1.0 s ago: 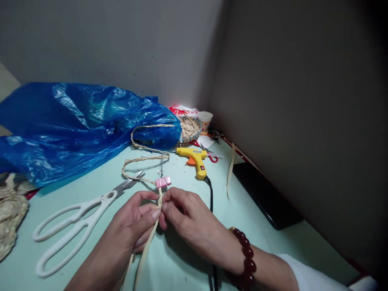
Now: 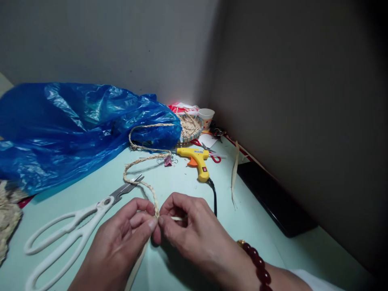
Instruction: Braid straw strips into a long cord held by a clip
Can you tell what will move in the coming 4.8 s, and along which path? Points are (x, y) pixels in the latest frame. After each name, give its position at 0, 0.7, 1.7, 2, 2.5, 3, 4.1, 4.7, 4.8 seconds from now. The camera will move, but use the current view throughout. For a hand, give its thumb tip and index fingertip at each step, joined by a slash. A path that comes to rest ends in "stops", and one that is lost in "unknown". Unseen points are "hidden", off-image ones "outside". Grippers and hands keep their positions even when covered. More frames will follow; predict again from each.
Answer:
braided straw cord: (155, 204) (152, 197) (140, 185) (141, 186) (145, 185) (144, 182) (147, 197) (149, 198) (150, 198)
pink binder clip: (168, 161) (168, 161) (163, 179) (161, 184) (156, 182) stops
left hand: (163, 213)/(154, 213) (157, 208)/(155, 222) (146, 195)/(144, 206) (148, 196)/(145, 206) (150, 191)/(148, 198) (148, 192)/(150, 197) (151, 201)/(151, 202) (152, 200)/(148, 197) (151, 202)/(148, 197)
right hand: (162, 220)/(161, 231) (168, 189)/(166, 194) (170, 173)/(169, 177) (165, 178)/(169, 181) (153, 176)/(154, 183) (152, 177)/(161, 178) (168, 180)/(169, 191) (155, 206)/(151, 225) (154, 205)/(151, 222)

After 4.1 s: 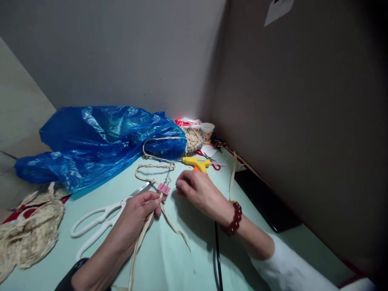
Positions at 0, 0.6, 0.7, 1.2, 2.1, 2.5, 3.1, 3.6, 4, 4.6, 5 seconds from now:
braided straw cord: (161, 196) (163, 197) (164, 196) (166, 196) (169, 195) (170, 194) (168, 196) (165, 197) (168, 195) (166, 199) (167, 199)
right hand: (178, 183)/(178, 191) (168, 202)/(166, 217) (167, 202)/(165, 215) (168, 203)/(162, 208) (173, 208)/(173, 214) (173, 199)/(173, 210) (172, 203)/(174, 213) (169, 200)/(167, 213) (168, 203)/(164, 206) (173, 206)/(163, 214) (178, 209)/(177, 218)

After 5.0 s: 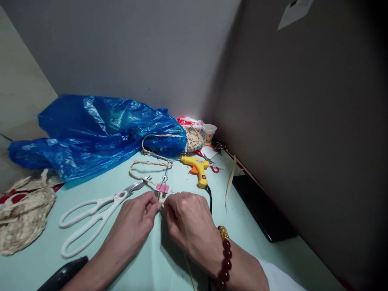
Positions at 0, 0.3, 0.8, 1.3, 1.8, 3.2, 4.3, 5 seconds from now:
right hand: (172, 208)/(170, 217) (163, 221)/(160, 223) (153, 228)/(153, 233) (162, 198)/(161, 209) (165, 202)/(163, 211) (163, 204)/(158, 210) (148, 227)/(154, 225) (164, 204)/(163, 212)

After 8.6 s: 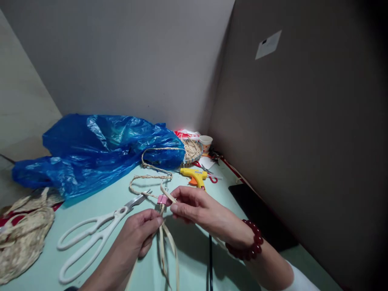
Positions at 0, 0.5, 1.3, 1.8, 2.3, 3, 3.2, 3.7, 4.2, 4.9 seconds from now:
single straw strip: (173, 200) (169, 205) (163, 229) (167, 238) (171, 246) (170, 247) (171, 248) (174, 243) (171, 240) hidden
left hand: (167, 213)/(161, 226) (168, 213)/(163, 228) (168, 218)/(162, 226) (169, 216)/(163, 226) (169, 217)/(163, 223) (169, 219)/(165, 222) (169, 218)/(166, 223) (167, 217)/(165, 221) (165, 216)/(161, 228) (167, 221)/(165, 222)
right hand: (168, 204)/(172, 210) (169, 206)/(164, 211) (167, 225)/(165, 235) (172, 230)/(175, 242) (168, 232)/(180, 244) (167, 227)/(183, 244) (167, 227)/(183, 245) (170, 223)/(173, 230) (177, 222)/(182, 235) (162, 240)/(161, 243)

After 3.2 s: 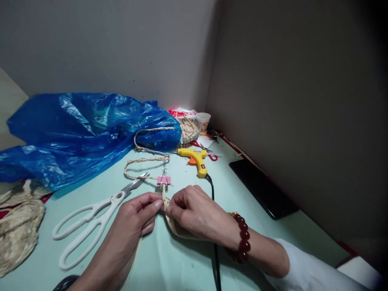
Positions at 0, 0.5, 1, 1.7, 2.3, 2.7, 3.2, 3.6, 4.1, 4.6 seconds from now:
single straw strip: (173, 227) (176, 222) (172, 219) hidden hidden hidden hidden hidden hidden hidden
left hand: (169, 199)/(166, 204) (166, 198)/(164, 202) (164, 198)/(161, 209) (166, 202)/(165, 203) (164, 204)/(161, 201) (158, 205)/(159, 208) (165, 217)/(165, 231) (158, 231)/(169, 219) (163, 197)/(163, 204) (166, 202)/(160, 216)
right hand: (168, 208)/(185, 223) (170, 204)/(174, 210) (177, 203)/(184, 214) (163, 221)/(163, 223) (163, 202)/(159, 208) (163, 204)/(164, 213) (168, 205)/(162, 214) (162, 206)/(160, 212) (161, 203)/(163, 207) (169, 211)/(165, 202)

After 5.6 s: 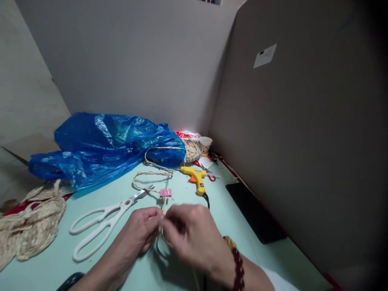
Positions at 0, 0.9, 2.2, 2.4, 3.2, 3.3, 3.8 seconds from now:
left hand: (170, 214)/(164, 226) (164, 215)/(160, 232) (157, 200)/(156, 207) (174, 216)/(171, 224) (170, 219)/(167, 229) (170, 218)/(168, 227) (167, 217)/(165, 223)
right hand: (163, 221)/(166, 224) (165, 213)/(160, 221) (165, 216)/(160, 226) (164, 217)/(156, 230) (170, 231)/(168, 233) (168, 231)/(163, 234) (167, 212)/(165, 214)

